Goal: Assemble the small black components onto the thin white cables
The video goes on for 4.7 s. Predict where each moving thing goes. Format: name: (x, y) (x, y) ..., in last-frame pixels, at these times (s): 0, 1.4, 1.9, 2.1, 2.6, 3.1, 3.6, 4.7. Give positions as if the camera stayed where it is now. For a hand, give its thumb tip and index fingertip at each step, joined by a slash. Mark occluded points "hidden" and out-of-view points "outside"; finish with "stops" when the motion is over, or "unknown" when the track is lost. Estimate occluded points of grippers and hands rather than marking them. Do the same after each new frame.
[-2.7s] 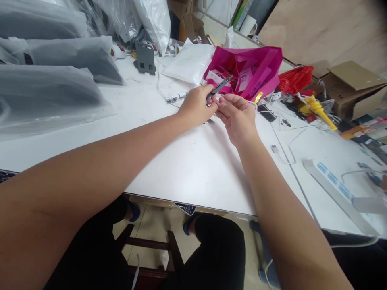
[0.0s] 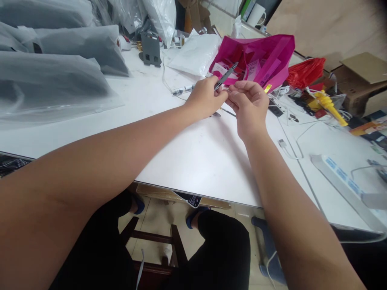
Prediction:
black and clear pen: (226, 77) (231, 90) (232, 90) (232, 91) (232, 91) (228, 96) (229, 96) (231, 92)
left hand: (225, 91)/(223, 96) (232, 95)/(234, 100) (232, 95)/(233, 100) (233, 95)/(231, 100) (232, 97)/(235, 101) (233, 98)/(233, 104) (232, 99)/(231, 107) (233, 97)/(228, 107)
right hand: (231, 89)/(235, 86) (239, 83)/(232, 92) (238, 84)/(230, 93) (237, 84)/(231, 93) (236, 85)/(229, 94) (233, 85)/(234, 101) (234, 82)/(234, 100) (243, 75)/(235, 83)

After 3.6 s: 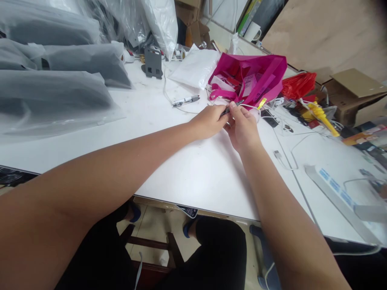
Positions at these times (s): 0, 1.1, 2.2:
black and clear pen: (227, 110) (227, 109) (217, 92)
left hand: (230, 113)/(229, 120) (231, 111)/(226, 120) (215, 99)/(211, 105)
right hand: (231, 100)/(232, 114) (240, 94)/(233, 99) (243, 96)/(235, 105)

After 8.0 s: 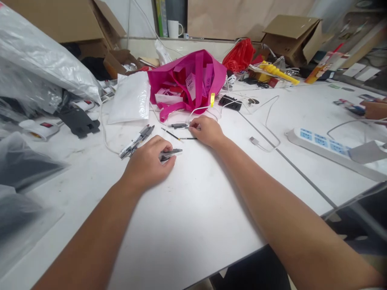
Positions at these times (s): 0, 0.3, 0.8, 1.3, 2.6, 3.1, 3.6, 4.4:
short clear pen top with black clip: (166, 156) (169, 156) (170, 151) (164, 137) stops
small black pen plunger: (190, 125) (189, 126) (183, 119) (168, 131) stops
left hand: (172, 157)/(171, 153) (174, 157)/(174, 157) (175, 149)/(174, 152) (165, 135)/(169, 145) (165, 139)/(166, 148) (165, 136)/(167, 144) (165, 135)/(169, 144) (169, 136)/(170, 146)
right hand: (192, 129)/(190, 129) (192, 130)/(191, 130) (186, 120)/(189, 122) (171, 136)/(174, 134) (162, 128)/(162, 136) (162, 130)/(162, 133) (162, 130)/(164, 128) (166, 130)/(166, 130)

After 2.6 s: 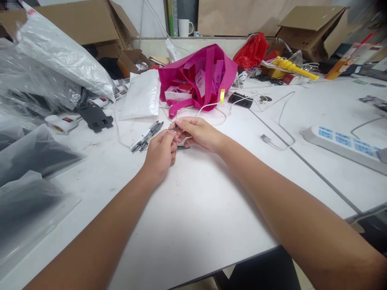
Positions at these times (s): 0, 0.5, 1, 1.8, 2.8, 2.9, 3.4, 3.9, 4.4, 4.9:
left hand: (174, 133)/(175, 142) (174, 130)/(176, 138) (175, 129)/(178, 138) (178, 130)/(179, 140) (170, 125)/(174, 129) (169, 124)/(172, 128) (173, 126)/(163, 140) (173, 127)/(163, 141) (173, 126)/(163, 141) (174, 126)/(168, 137)
right hand: (171, 121)/(171, 130) (172, 124)/(171, 127) (172, 123)/(174, 122) (175, 123)/(175, 124) (180, 127)/(179, 125) (180, 130)/(176, 129) (179, 129)/(173, 131) (180, 129)/(175, 131) stops

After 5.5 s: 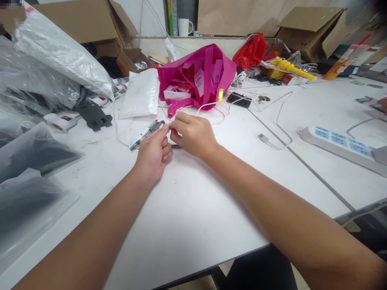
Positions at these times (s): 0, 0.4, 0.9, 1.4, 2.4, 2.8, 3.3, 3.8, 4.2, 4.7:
left hand: (172, 124)/(161, 140) (173, 124)/(164, 138) (171, 123)/(167, 133) (174, 124)/(165, 138) (170, 124)/(160, 138) (173, 125)/(160, 140) (171, 125)/(167, 136) (169, 123)/(170, 127) (173, 123)/(163, 138) (170, 123)/(172, 127)
right hand: (176, 127)/(174, 131) (174, 126)/(174, 130) (177, 126)/(173, 127) (176, 127)/(174, 130) (175, 124)/(173, 130) (174, 125)/(173, 132) (175, 125)/(176, 131) (183, 121)/(175, 117) (175, 126)/(173, 131) (197, 112)/(192, 105)

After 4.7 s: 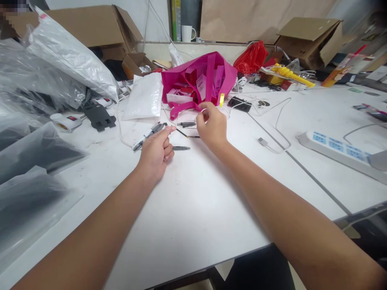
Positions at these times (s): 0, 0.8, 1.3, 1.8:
left hand: (173, 125)/(175, 129) (173, 128)/(176, 138) stops
right hand: (199, 116)/(195, 109) (174, 128)/(175, 132) (178, 129)/(178, 132) (179, 129)/(180, 133)

